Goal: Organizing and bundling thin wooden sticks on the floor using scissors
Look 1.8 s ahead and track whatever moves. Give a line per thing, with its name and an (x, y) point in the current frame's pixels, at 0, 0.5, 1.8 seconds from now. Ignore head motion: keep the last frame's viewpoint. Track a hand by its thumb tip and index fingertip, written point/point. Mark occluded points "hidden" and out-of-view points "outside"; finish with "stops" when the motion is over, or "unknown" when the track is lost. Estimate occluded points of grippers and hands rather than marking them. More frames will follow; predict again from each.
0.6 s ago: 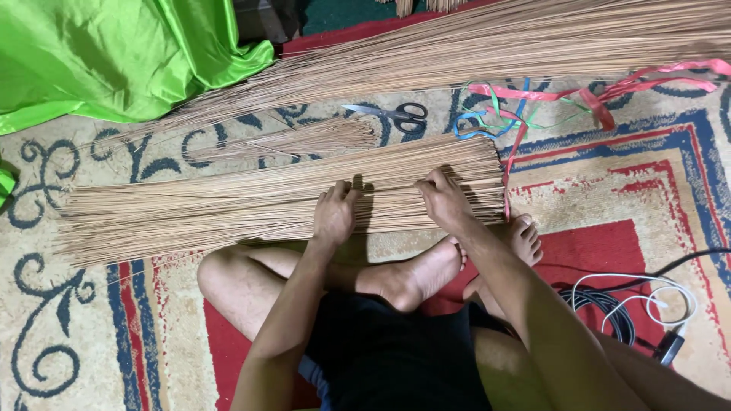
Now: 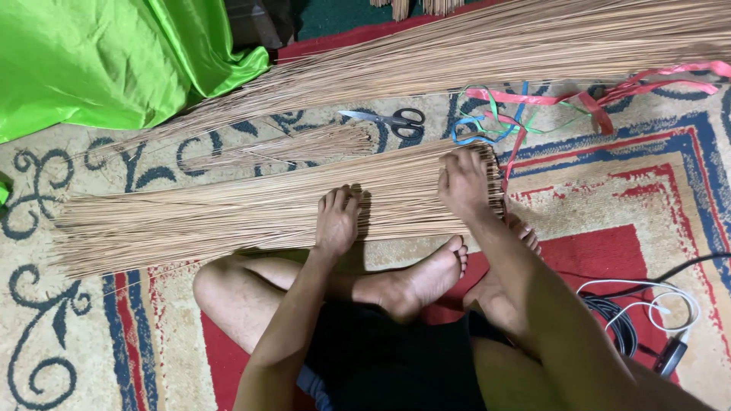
bunch of red, blue and green plastic ribbons: (516, 113) (519, 107) (535, 115)
left hand: (358, 212)/(356, 200) (381, 189)/(384, 180) (326, 115)/(325, 112)
right hand: (444, 172)/(442, 161) (456, 133)/(481, 106) (378, 100)/(378, 89)

